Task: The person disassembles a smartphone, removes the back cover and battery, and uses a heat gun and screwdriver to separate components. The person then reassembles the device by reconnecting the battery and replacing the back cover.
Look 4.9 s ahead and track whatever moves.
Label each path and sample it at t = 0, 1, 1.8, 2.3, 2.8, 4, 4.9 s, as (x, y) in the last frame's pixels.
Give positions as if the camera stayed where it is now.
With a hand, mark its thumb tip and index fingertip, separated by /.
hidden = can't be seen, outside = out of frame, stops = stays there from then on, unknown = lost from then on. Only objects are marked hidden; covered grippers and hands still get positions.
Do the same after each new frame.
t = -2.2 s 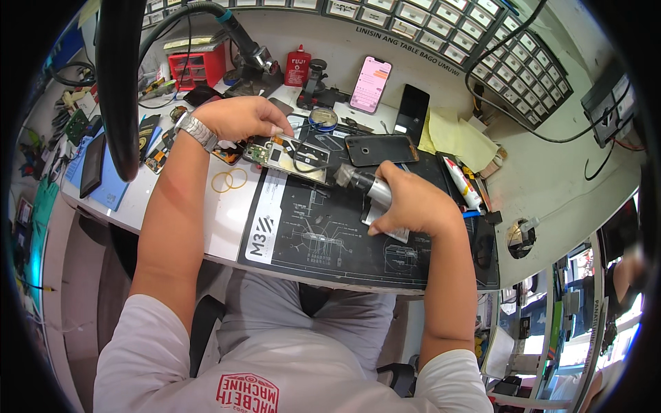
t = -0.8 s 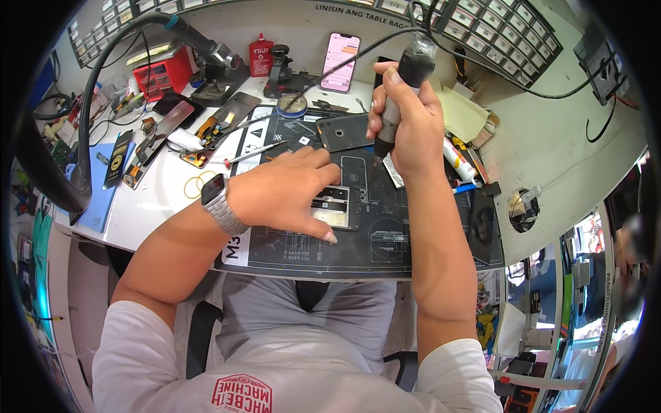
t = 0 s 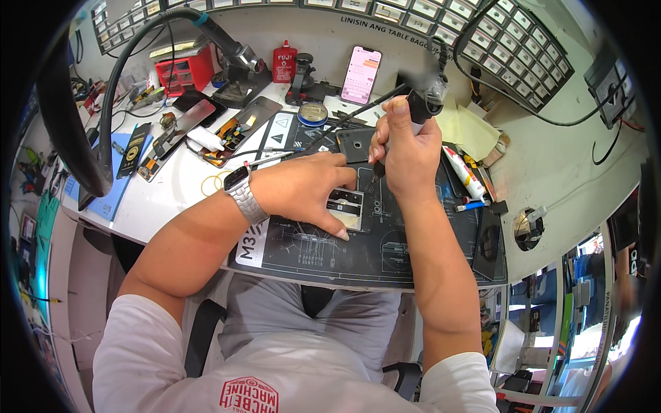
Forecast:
right hand: (396, 95)/(384, 110) (401, 95)/(394, 122) (395, 97)/(388, 122) (403, 97)/(393, 120) (389, 101)/(385, 124) (384, 107)/(377, 129) (392, 104)/(386, 125)

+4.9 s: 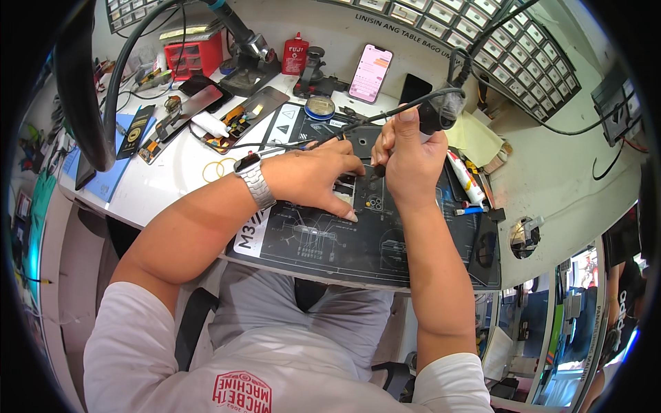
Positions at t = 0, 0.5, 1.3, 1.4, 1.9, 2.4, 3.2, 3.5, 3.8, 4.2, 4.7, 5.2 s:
corded electric screwdriver: (418, 128) (413, 129) (407, 133) (407, 133) (412, 130) (411, 128) (444, 130) (441, 120) (465, 111) (431, 146) stops
left hand: (347, 215)/(358, 173) (346, 214)/(353, 170) (344, 213)/(348, 178) (344, 213)/(349, 178) (344, 214)/(355, 173) (344, 214)/(354, 174) (347, 187)/(361, 177) (373, 187)/(373, 178) (341, 157)/(345, 153) (348, 171)/(372, 166) (353, 226)/(366, 180) (344, 228)/(363, 183)
right hand: (403, 103)/(394, 124) (399, 105)/(391, 127) (390, 109)/(377, 134) (388, 109)/(376, 136) (390, 107)/(382, 133) (385, 109)/(379, 131) (440, 85)/(432, 105) (444, 83)/(423, 95) (429, 96)/(442, 102) (441, 153)/(440, 136) (452, 204)/(456, 194) (398, 181)/(400, 185)

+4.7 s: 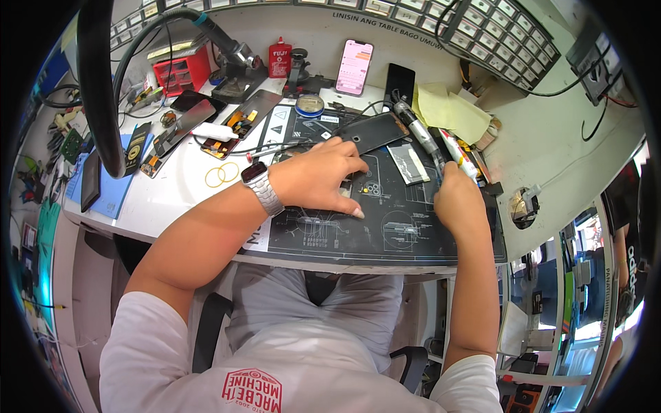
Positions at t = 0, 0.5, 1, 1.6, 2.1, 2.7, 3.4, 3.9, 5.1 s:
opened smartphone chassis: (344, 186) (343, 187) (345, 188) (345, 188) (345, 187) (343, 185) (330, 193) (320, 190) (318, 195)
left hand: (354, 214)/(362, 168) (345, 217)/(359, 172) (347, 217)/(360, 173) (349, 218)/(358, 175) (352, 214)/(356, 170) (351, 213)/(355, 168) (343, 197)/(365, 177) (340, 165)/(346, 162) (344, 193)/(344, 178)
right hand: (448, 183)/(450, 173) (391, 166)/(394, 170) (385, 171)/(389, 173) (381, 169)/(386, 173) (384, 167)/(387, 170) (381, 173)/(386, 175) (377, 174)/(382, 176) (376, 175)/(381, 178) (375, 163)/(378, 169)

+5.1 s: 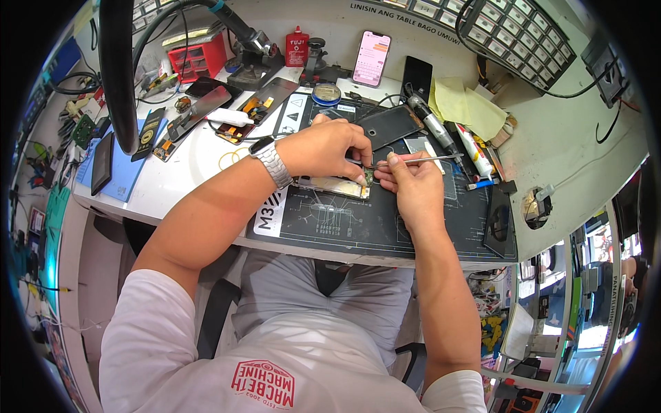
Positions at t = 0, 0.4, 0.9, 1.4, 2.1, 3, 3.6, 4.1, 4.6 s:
opened smartphone chassis: (333, 183) (328, 180) (336, 176) (369, 109) (334, 120) (330, 123) (331, 123) (334, 126) (339, 128)
thin metal pry tool: (418, 161) (419, 162) (392, 136) (436, 113) (430, 72) (431, 86) (431, 75) (421, 50) (408, 60)
left hand: (359, 182)/(360, 167) (353, 171)/(355, 156) (322, 197)/(332, 149) (339, 68)/(337, 72) (324, 63)/(374, 81) (321, 64)/(372, 87) (329, 71)/(374, 91) (328, 68)/(379, 98) (335, 71)/(382, 103)
right hand: (391, 153)/(394, 160) (389, 156)/(395, 162) (383, 149)/(386, 154) (405, 123)/(408, 122) (431, 61)/(406, 68) (399, 82)/(411, 78) (394, 75)/(399, 74) (394, 63)/(398, 64) (392, 60)/(395, 66)

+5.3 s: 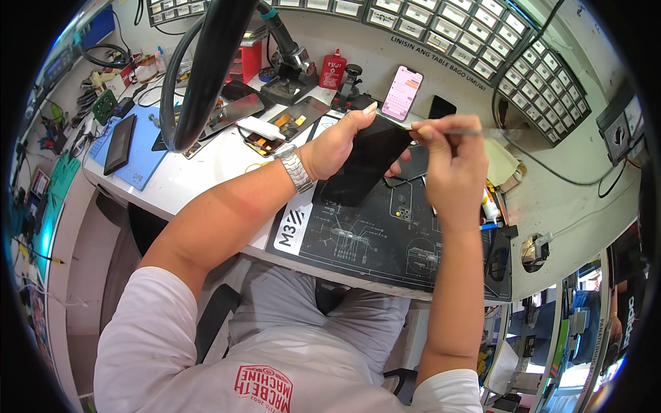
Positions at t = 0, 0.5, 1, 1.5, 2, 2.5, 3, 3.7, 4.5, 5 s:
opened smartphone chassis: (367, 158) (369, 159) (358, 156) (368, 150) (358, 145) (360, 142) (351, 132) (360, 151) (366, 164) (356, 140)
thin metal pry tool: (462, 131) (452, 104) (438, 151) (374, 160) (429, 139) (414, 140) (433, 188) (439, 156) (444, 124) (405, 132)
black phone display panel: (367, 161) (371, 162) (357, 159) (364, 157) (412, 147) (393, 160) (425, 142) hidden hidden hidden
left hand: (372, 109)/(407, 136) (374, 109)/(410, 139) (360, 96)/(400, 127) (374, 99)/(396, 127) (346, 75)/(387, 105) (343, 73)/(387, 100) (331, 64)/(378, 88) (339, 78)/(397, 113) (352, 89)/(402, 125) (330, 67)/(385, 93)
right hand: (427, 124)/(434, 125) (439, 93)/(425, 116) (445, 139)/(421, 142) (346, 182)/(395, 152) (393, 160)/(405, 144) (381, 161)/(398, 139) (424, 155)/(431, 134) (397, 135)/(401, 121) (413, 119)/(411, 136) (374, 148)/(387, 146)

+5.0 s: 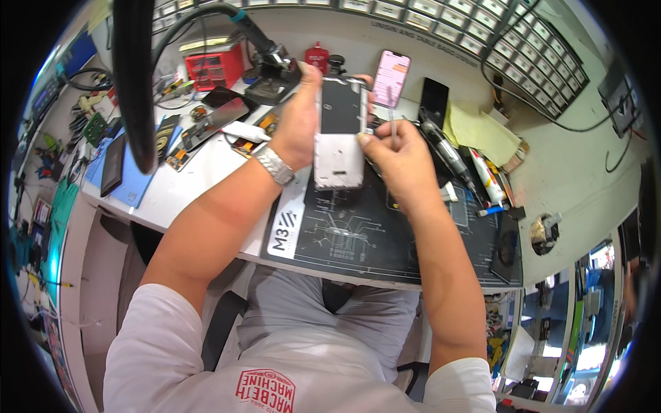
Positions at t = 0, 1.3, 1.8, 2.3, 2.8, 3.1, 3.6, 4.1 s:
opened smartphone chassis: (341, 133) (345, 195) (347, 216) (348, 218) (350, 216) (348, 217) (378, 174) (378, 178)
blue-handled brush: (493, 210) (470, 220) (427, 219) (426, 221) (347, 286) (382, 260) (402, 230) (396, 239)
left hand: (304, 61)/(366, 81) (378, 174)/(386, 165) (381, 197)/(376, 174) (383, 199)/(378, 179) (384, 197)/(377, 173) (383, 199)/(378, 179) (393, 145)/(401, 127) (396, 147)/(402, 130)
right hand: (361, 139)/(375, 135) (471, 216)/(471, 215) (398, 211)/(408, 211) (394, 214)/(402, 218) (325, 262)/(334, 264) (341, 251)/(352, 249) (368, 217)/(380, 206) (359, 235)/(364, 226)

